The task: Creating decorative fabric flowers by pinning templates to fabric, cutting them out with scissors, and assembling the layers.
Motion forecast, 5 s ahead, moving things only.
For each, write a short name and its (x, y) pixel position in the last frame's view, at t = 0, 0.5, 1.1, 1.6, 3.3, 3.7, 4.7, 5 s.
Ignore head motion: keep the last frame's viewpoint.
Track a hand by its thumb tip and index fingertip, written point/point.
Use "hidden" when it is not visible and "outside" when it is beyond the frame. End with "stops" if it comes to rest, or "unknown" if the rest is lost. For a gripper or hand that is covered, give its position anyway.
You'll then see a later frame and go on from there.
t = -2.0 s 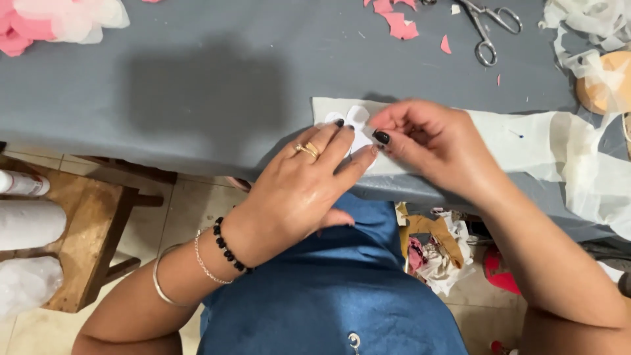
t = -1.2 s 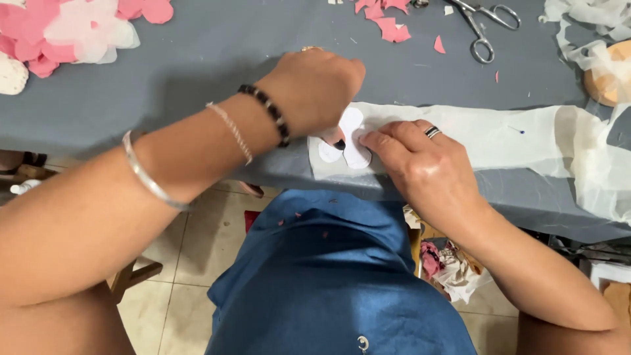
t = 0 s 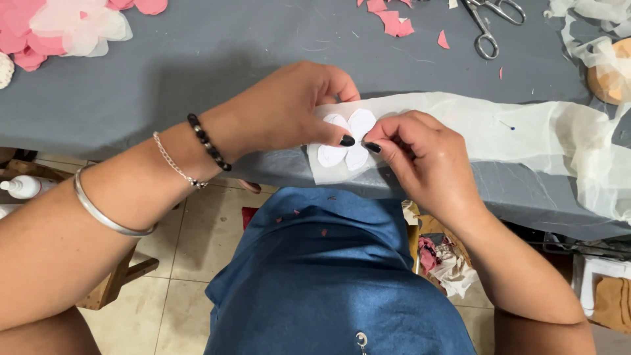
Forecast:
white paper flower template: (349, 140) (346, 148) (328, 123) (320, 118) (314, 113) (314, 120) (312, 132) (312, 131)
long sheer white fabric strip: (485, 130) (483, 131) (471, 133) (459, 134) (450, 135) (452, 137) (455, 144) (457, 143)
large steel scissors: (471, 4) (471, 4) (471, 4) (471, 4) hidden hidden (326, 170) (331, 179)
purple-headed pin: (363, 144) (359, 151) (344, 127) (340, 128) hidden (333, 131) (331, 140) (330, 139)
left hand: (344, 140)/(348, 122) (331, 143)/(349, 125) (303, 110)/(349, 78) (331, 146)/(337, 161) (306, 139)/(314, 152) (309, 142)/(307, 168) (326, 163)/(327, 155) (323, 161)/(326, 154)
right hand: (376, 140)/(372, 140) (367, 151)/(370, 147) (404, 192)/(399, 147) (427, 154)/(417, 155) unknown

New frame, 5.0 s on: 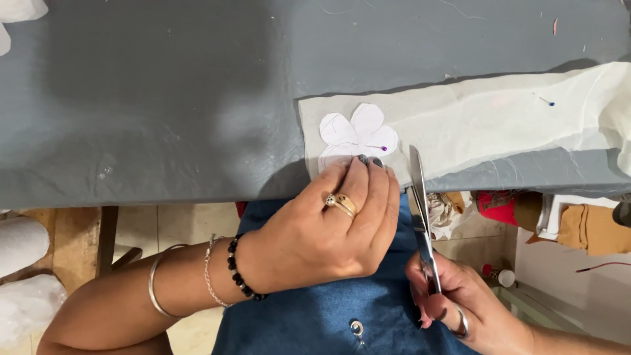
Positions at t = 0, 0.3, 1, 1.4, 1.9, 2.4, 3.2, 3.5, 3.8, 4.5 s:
white paper flower template: (358, 139) (359, 140) (356, 140) (357, 150) (355, 147) (355, 161) outside outside outside outside
long sheer white fabric strip: (501, 118) (502, 119) (503, 118) (504, 120) (507, 119) (523, 113) stops
sheer white fabric square: hidden hidden hidden hidden hidden (358, 157) outside outside outside outside
large steel scissors: (422, 229) (420, 233) (413, 200) (412, 184) (415, 181) (435, 176) outside outside outside outside
purple-headed pin: (383, 148) (384, 150) (381, 149) (382, 163) (379, 161) (381, 172) hidden hidden hidden hidden
left hand: (390, 190)/(383, 173) (393, 190)/(378, 172) (387, 198)/(379, 172) (394, 223)/(381, 187) (385, 207)/(378, 184) (384, 221)/(386, 201) unknown
right hand: (437, 300)/(429, 298) (434, 298)/(426, 297) (413, 258)/(418, 269) (434, 250)/(407, 273) (418, 238)/(420, 262) (414, 223)/(412, 240) outside outside outside outside

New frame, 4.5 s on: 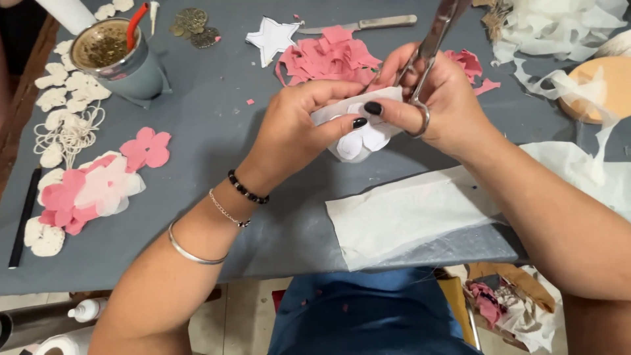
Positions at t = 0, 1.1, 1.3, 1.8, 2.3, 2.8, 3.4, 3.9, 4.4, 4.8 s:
white paper flower template: (359, 132) (360, 79) (363, 83) (361, 87) (359, 112) (348, 95) (349, 91) (352, 85) (359, 82) (365, 76)
sheer white fabric square: (357, 122) (358, 71) (364, 79) (358, 84) (357, 108) (351, 85) (351, 84) (352, 83) (358, 75) (364, 70)
large steel scissors: (427, 51) (445, 31) (447, 28) (451, 29) (432, 45) (450, 32) (449, 31) (418, 39) (473, 18) (477, 17)
purple-headed pin: hidden (366, 56) (369, 59) (355, 64) (351, 95) (328, 78) (324, 79) (327, 81) (330, 83) hidden
left hand: (354, 120)/(360, 90) (342, 83)/(329, 72) (345, 88)/(344, 66) (342, 86)/(339, 68) (356, 116)/(353, 88) (341, 84)/(332, 104) (346, 76)/(345, 65) (343, 75)/(345, 52) (346, 83)/(335, 56) (343, 89)/(358, 74)
right hand: (375, 103)/(384, 80) (379, 83)/(399, 58) (383, 82)/(402, 50) (379, 85)/(396, 52) (376, 99)/(386, 71) (390, 81)/(393, 54) (374, 81)/(396, 51) (378, 96)/(379, 89) (390, 67)/(409, 43) (395, 62)/(417, 35)

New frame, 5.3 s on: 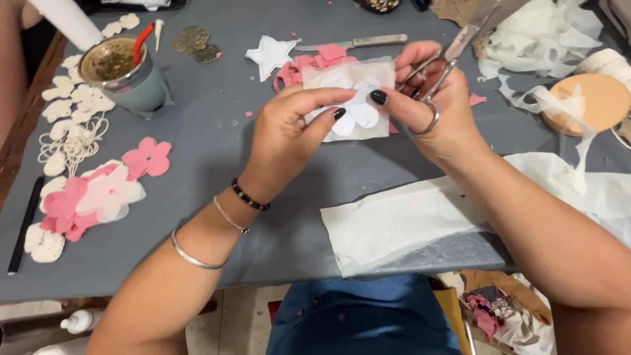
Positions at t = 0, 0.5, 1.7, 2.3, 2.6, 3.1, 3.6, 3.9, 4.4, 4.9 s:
white paper flower template: (349, 102) (351, 98) (284, 36) (277, 48) (271, 42) (271, 39) (280, 39) (278, 42) (295, 51) (341, 87)
sheer white fabric square: (350, 99) (352, 93) (284, 41) (275, 49) (268, 45) (268, 35) (277, 37) (274, 38) (286, 48) (340, 81)
large steel scissors: (456, 49) (459, 47) (336, 116) (332, 110) (330, 101) (335, 93) (344, 93) (346, 94) (370, 96) (441, 56)
purple-headed pin: hidden hidden (261, 57) (261, 71) (253, 68) (253, 61) (260, 62) (258, 63) (268, 71) (315, 100)
left hand: (330, 112)/(348, 94) (334, 113)/(350, 88) (288, 75)/(276, 21) (292, 79)/(269, 33) (284, 75)/(258, 29) (284, 73)/(261, 23) (290, 76)/(272, 25) (288, 79)/(272, 25) (300, 85)/(286, 34) (338, 117)/(337, 75)
right hand: (378, 91)/(398, 66) (385, 84)/(406, 65) (334, 178)/(341, 164) (325, 167)/(341, 162) (325, 169)/(344, 164) (333, 165)/(356, 163) (342, 166)/(363, 163) (344, 165)/(368, 160) (386, 138)/(348, 141) (376, 98)/(389, 81)

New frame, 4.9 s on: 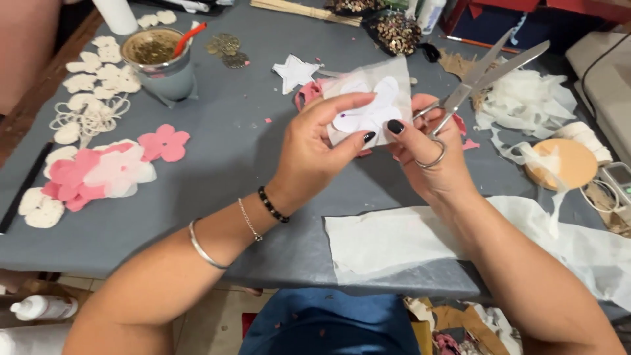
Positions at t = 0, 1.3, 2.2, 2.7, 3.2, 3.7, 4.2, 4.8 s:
white paper flower template: (368, 108) (365, 165) (365, 165) (332, 116) (379, 182) (388, 279) (394, 319) (379, 339)
sheer white fabric square: (368, 104) (367, 159) (367, 157) (334, 109) (384, 169) (394, 265) (392, 309) (380, 331)
large steel scissors: (456, 99) (440, 105) (441, 102) (426, 98) (494, 109) (495, 240) (487, 304) (464, 319)
purple-headed pin: (343, 115) hidden (359, 178) (334, 131) (378, 195) hidden hidden hidden
left hand: (363, 133)/(370, 97) (376, 159)/(381, 121) (368, 146)/(379, 149) (322, 100)/(345, 91) (372, 153)/(400, 151) (383, 274)/(389, 240) outside/(384, 296) outside/(371, 314)
right hand: (395, 123)/(407, 112) (389, 154)/(397, 135) (394, 141)/(404, 125) (416, 178)/(417, 141) (445, 175)/(432, 147) (416, 269)/(432, 246) (411, 316)/(428, 293) (399, 334)/(416, 322)

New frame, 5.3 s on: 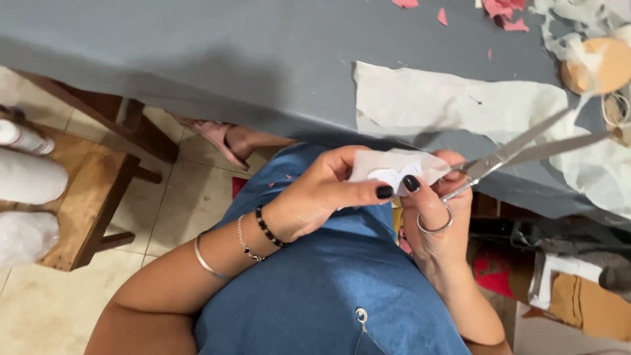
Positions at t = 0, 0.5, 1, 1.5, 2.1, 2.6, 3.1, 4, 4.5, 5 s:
white paper flower template: (392, 180) (383, 176) (385, 164) (421, 148) (419, 156) (411, 154) (403, 152) (381, 163) (415, 116) (425, 117)
sheer white fabric square: (394, 172) (385, 165) (383, 156) (422, 141) (427, 145) (422, 142) (413, 141) (386, 153) (413, 108) (426, 112)
large steel scissors: (483, 168) (479, 166) (473, 193) (426, 202) (429, 199) (422, 194) (429, 192) (426, 27) stops
blue-headed pin: (479, 102) (479, 102) (479, 102) (479, 102) (479, 102) (479, 102) (479, 102) (479, 102) (469, 106) (478, 114)
left hand: (392, 192)/(393, 161) (380, 167)/(377, 167) (379, 150)/(377, 146) (424, 133)/(429, 136) (431, 146)/(427, 133) (421, 143)/(406, 127) (412, 140)/(403, 138) (380, 150)/(389, 137) (421, 104)/(422, 101) (424, 104)/(435, 87)
right hand: (404, 179)/(429, 166) (407, 173)/(429, 158) (451, 262)/(414, 205) (435, 266)/(395, 230) (442, 266)/(402, 226) (414, 255)/(397, 213) (444, 258)/(399, 223) (492, 75)/(489, 62) (486, 111)/(483, 108) (494, 117)/(479, 108)

